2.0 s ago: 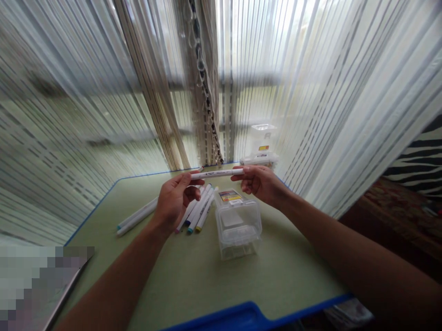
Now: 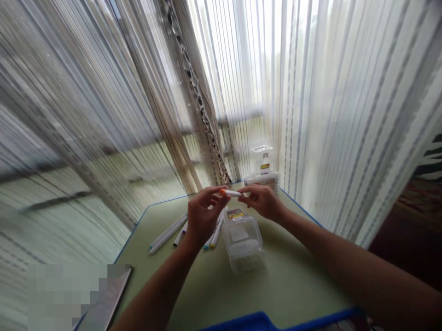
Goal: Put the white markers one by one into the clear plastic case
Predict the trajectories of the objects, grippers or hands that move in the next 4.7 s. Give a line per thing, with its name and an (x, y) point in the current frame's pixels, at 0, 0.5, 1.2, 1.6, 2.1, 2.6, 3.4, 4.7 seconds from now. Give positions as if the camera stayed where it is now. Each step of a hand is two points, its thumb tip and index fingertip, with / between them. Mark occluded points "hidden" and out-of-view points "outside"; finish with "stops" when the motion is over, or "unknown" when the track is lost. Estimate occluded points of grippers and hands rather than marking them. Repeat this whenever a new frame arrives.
white marker with orange ends: (233, 194) (243, 192) (233, 189) (236, 191) (235, 190) (226, 197) (230, 196) (231, 200)
left hand: (231, 199)/(228, 189) (240, 201)/(243, 189) (230, 190)/(229, 180) (232, 194)/(232, 184) (230, 192)/(230, 184) (211, 206)/(208, 202) (218, 208)/(215, 204) (220, 211)/(215, 207)
right hand: (237, 200)/(235, 196) (238, 197)/(237, 194) (238, 197)/(236, 194) (238, 199)/(236, 194) (238, 198)/(237, 194) (237, 200)/(240, 196) (243, 191)/(243, 190) (237, 203)/(240, 197)

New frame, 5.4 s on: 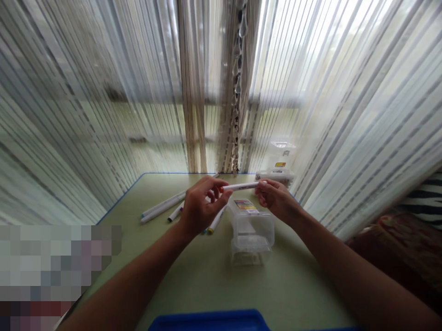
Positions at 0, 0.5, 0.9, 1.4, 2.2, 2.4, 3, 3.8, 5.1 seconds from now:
left hand: (229, 192)/(228, 188) (234, 196)/(233, 190) (225, 196)/(224, 193) (225, 200)/(224, 197) (225, 200)/(227, 197) (227, 196)/(228, 192) (223, 187)/(223, 188) (226, 188)/(226, 188) (227, 189)/(227, 189)
right hand: (258, 183)/(259, 188) (257, 187)/(256, 188) (258, 184)/(261, 182) (252, 194)/(257, 189) (256, 185)/(260, 186) (259, 179)/(260, 185) (256, 185)/(253, 184) (254, 187)/(253, 186) (252, 190)/(254, 190)

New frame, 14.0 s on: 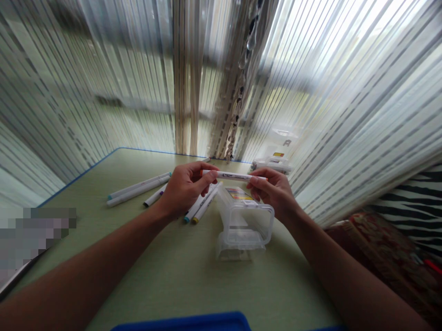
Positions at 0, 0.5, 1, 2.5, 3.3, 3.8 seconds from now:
left hand: (222, 175)/(220, 174) (221, 175)/(219, 174) (221, 175)/(220, 174) (224, 174)/(220, 170) (219, 184)/(217, 179) (223, 183)/(219, 180)
right hand: (250, 179)/(251, 179) (250, 179)/(252, 180) (250, 179)/(252, 179) (245, 183)/(241, 178) (253, 178)/(252, 172) (262, 172)/(256, 169)

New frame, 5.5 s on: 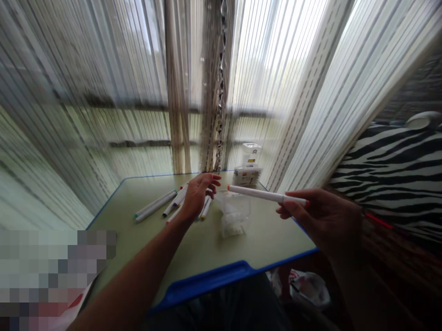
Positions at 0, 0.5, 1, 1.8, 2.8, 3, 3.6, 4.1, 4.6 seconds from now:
white marker with orange ends: (262, 195) (241, 214) (231, 213) (228, 211) stops
left hand: (214, 174)/(222, 180) (227, 192)/(233, 193) (229, 195)/(234, 195) (230, 194)/(235, 195) (211, 181)/(215, 181) (201, 183)/(202, 184) (209, 201)/(206, 202) (214, 206)/(206, 208) (208, 201)/(203, 199)
right hand: (282, 204)/(285, 198) (247, 223)/(248, 221) (227, 221)/(231, 218) (227, 218)/(229, 216) (253, 179)/(252, 184) (240, 161)/(238, 169) (232, 181)/(234, 190) stops

